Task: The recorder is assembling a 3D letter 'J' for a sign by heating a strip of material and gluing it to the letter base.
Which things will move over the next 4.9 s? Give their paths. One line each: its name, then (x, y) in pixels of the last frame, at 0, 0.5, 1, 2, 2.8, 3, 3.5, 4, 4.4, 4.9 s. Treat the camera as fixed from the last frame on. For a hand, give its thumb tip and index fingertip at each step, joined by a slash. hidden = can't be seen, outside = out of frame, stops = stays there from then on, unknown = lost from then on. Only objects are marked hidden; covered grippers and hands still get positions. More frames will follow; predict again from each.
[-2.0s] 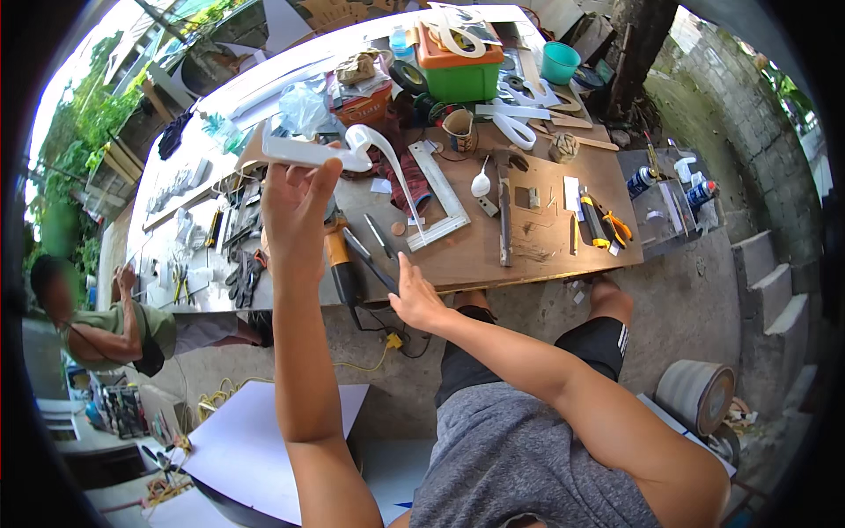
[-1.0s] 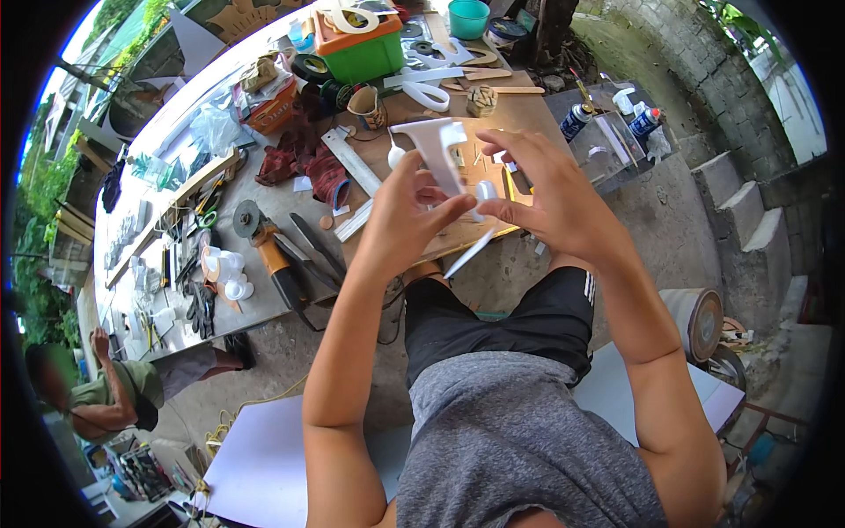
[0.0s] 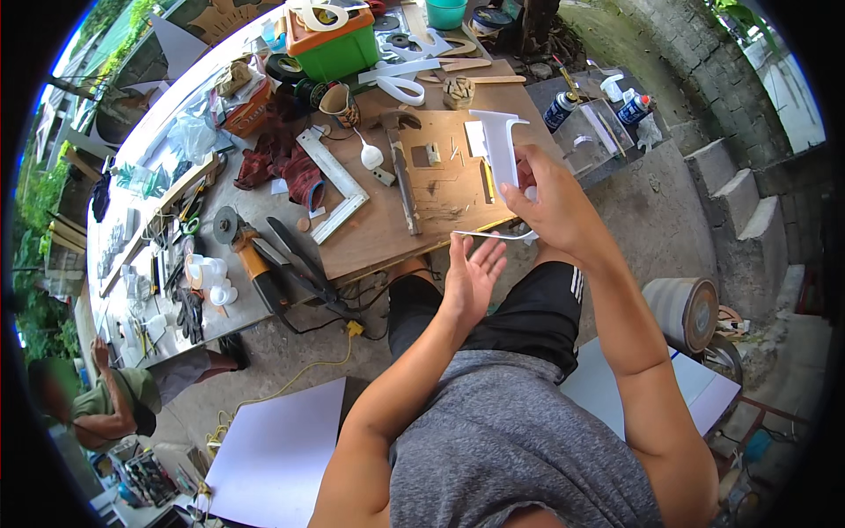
white 3D letter J with side strip: (502, 165) (519, 194) (457, 185) (453, 197) (453, 194) (453, 191) stops
left hand: (456, 235)/(480, 236) (442, 206)/(446, 202) (427, 151)/(419, 143) (440, 160)/(434, 154) (440, 143)/(431, 136) (442, 134)/(430, 129) (437, 133)/(429, 131) (444, 133)/(434, 130) (449, 134)/(436, 129) (453, 142)/(441, 136)
right hand: (504, 188)/(514, 158) (511, 203)/(515, 186) (446, 182)/(456, 185) (447, 191)/(461, 198) (454, 182)/(460, 188) (453, 184)/(458, 188) stops

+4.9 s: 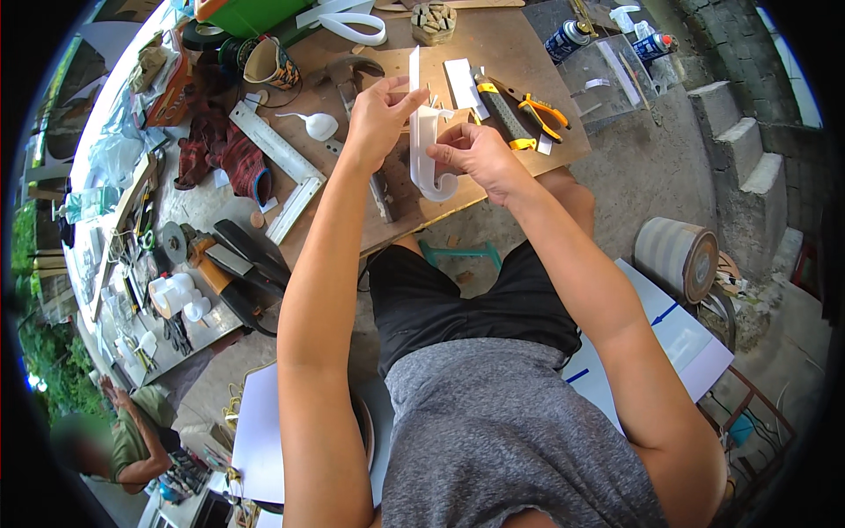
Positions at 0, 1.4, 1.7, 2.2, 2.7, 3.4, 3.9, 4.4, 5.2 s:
left hand: (428, 90)/(412, 80) (451, 87)/(433, 80) (444, 91)/(430, 82) (441, 96)/(419, 79) (429, 116)/(410, 88) (391, 203)/(381, 190) (394, 219)/(388, 207) (389, 186)/(384, 174) (411, 176)/(403, 167)
right hand: (426, 149)/(435, 147) (438, 149)/(450, 146) (431, 150)/(445, 146) (427, 154)/(441, 155) (449, 160)/(458, 155) (440, 175)/(452, 167) (445, 177)/(456, 166) (470, 112)/(469, 99) (456, 92)/(449, 80)

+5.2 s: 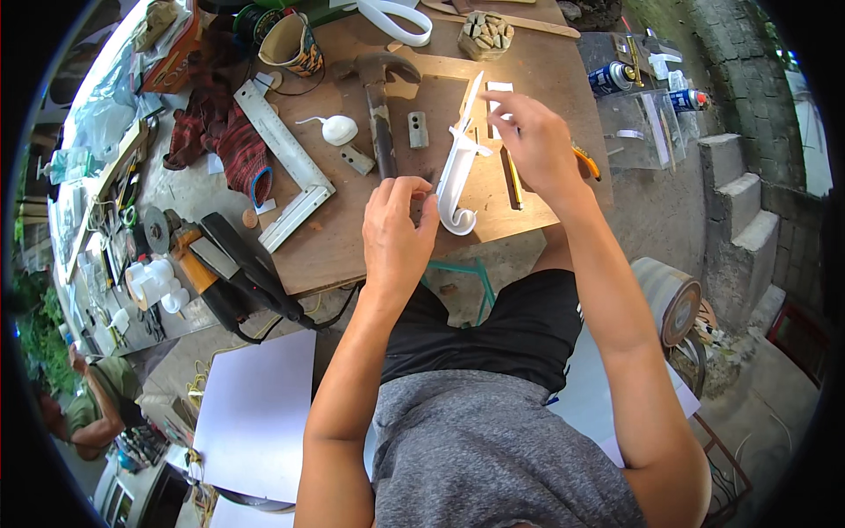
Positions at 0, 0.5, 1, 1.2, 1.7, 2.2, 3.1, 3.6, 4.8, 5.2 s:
short yellow pencil: (512, 180) (511, 160) (452, 208) (460, 211) (444, 216) (465, 233) (470, 238) stops
left hand: (430, 200)/(423, 189) (411, 159)/(413, 145) (400, 234)/(398, 224) (395, 244)/(392, 233) (371, 214)/(366, 199) (374, 213)/(374, 202) (367, 211)/(367, 200) (408, 221)/(409, 202) (412, 191)/(439, 185) (426, 195)/(442, 190)
right hand: (497, 119)/(492, 103) (506, 171)/(516, 147) (485, 201)/(490, 189) (482, 207)/(488, 195) (456, 211)/(455, 201) (490, 219)/(488, 210) (482, 216)/(470, 212) (475, 221)/(468, 215) (479, 223)/(468, 217) (483, 219)/(471, 215)

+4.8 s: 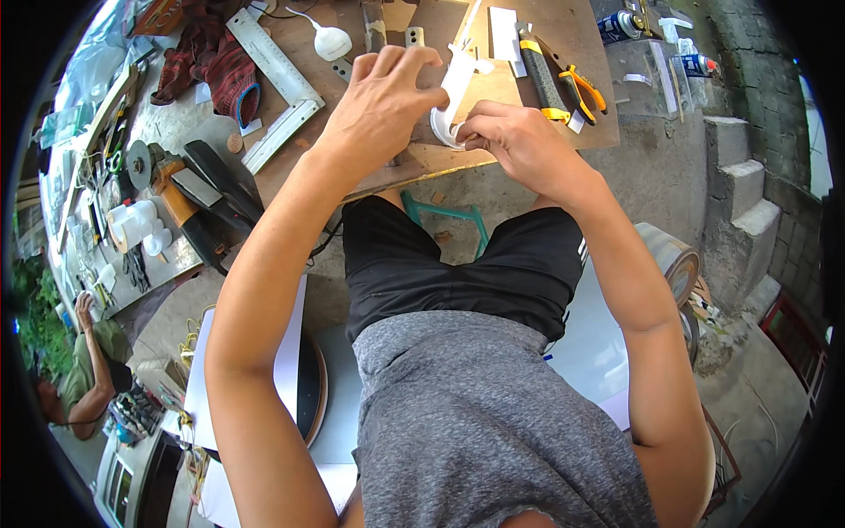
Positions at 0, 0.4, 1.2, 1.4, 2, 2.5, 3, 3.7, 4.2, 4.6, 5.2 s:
left hand: (406, 108)/(435, 102) (421, 114)/(438, 108) (424, 109)/(416, 92) (454, 192)/(453, 162) (460, 184)/(451, 148) (455, 173)/(439, 145) (458, 150)/(421, 124) (453, 149)/(410, 112) (453, 153)/(413, 116) (448, 152)/(412, 116) (428, 102)/(445, 101)

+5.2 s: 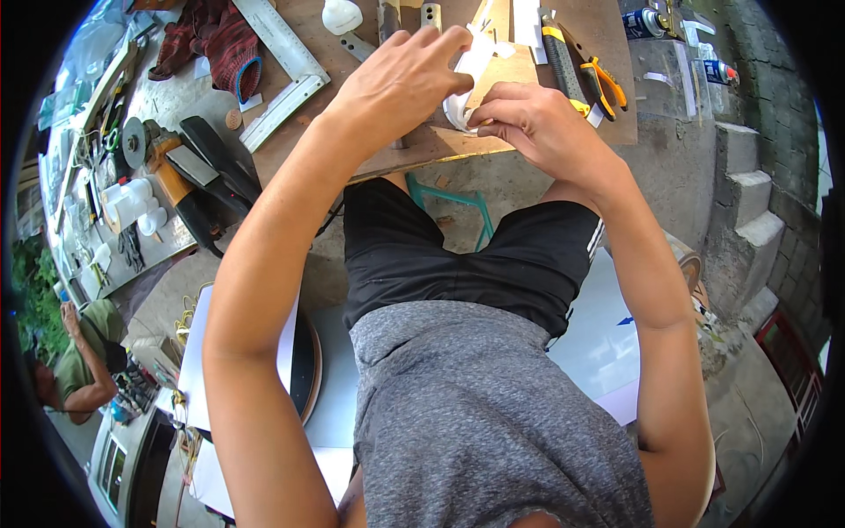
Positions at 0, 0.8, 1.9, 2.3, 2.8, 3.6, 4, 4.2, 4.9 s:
short yellow pencil: (483, 123) (480, 127) (482, 122) (482, 120) (483, 118) (476, 111) (463, 92) (468, 102) (470, 103)
left hand: (441, 82)/(458, 82) (420, 83)/(455, 63) (468, 136)/(410, 92) (476, 132)/(411, 91) (486, 181)/(483, 129) (493, 187)/(481, 130) (493, 187)/(482, 129) (497, 194)/(492, 141) (448, 115)/(445, 48)
right hand: (489, 130)/(477, 120) (485, 134)/(477, 122) (486, 130)/(477, 118) (486, 128)/(476, 117) (484, 125)/(477, 115) (482, 115)/(479, 102) (468, 96)/(469, 85) (467, 107)/(461, 96) (462, 114)/(460, 101)

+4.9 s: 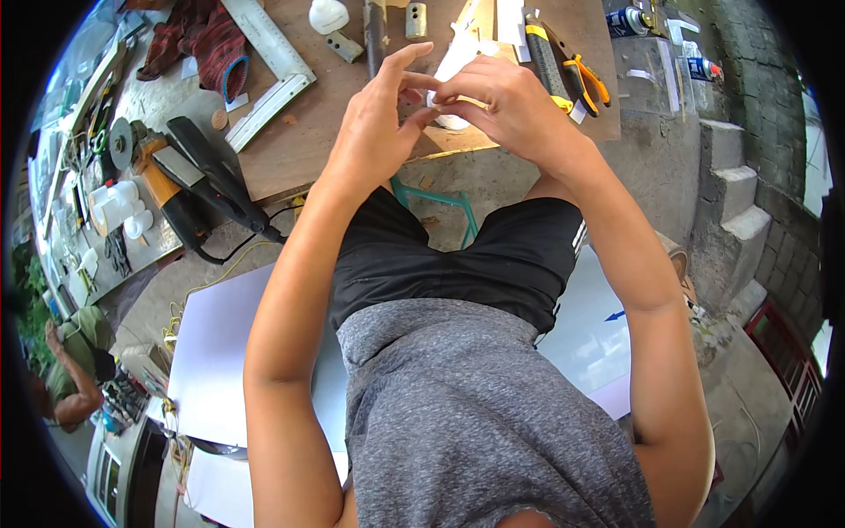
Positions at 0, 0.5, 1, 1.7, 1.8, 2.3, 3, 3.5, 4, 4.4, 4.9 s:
short yellow pencil: (456, 100) (439, 102) (425, 93) (431, 101) (430, 102) (428, 101) (431, 99) (432, 99) stops
small white strip offcut: hidden hidden (522, 54) (522, 54) (522, 54) (522, 54) (517, 52) (520, 71) (456, 108) stops
left hand: (434, 112)/(431, 46) (439, 111)/(440, 69) (426, 98)/(436, 85) (429, 104)/(434, 97) (428, 104)/(433, 98) (428, 103)/(434, 97) (427, 101)/(431, 97) (426, 100)/(436, 93) (415, 97)/(438, 88) (405, 99)/(435, 88) (402, 100)/(437, 90)
right hand: (448, 111)/(445, 98) (448, 108)/(446, 94) (607, 69)/(604, 59) (549, 59)/(546, 52) (557, 49)/(554, 44) (583, 80)/(584, 70) (511, 63)/(527, 57) (531, 81)/(537, 77) (481, 122)/(473, 112) stops

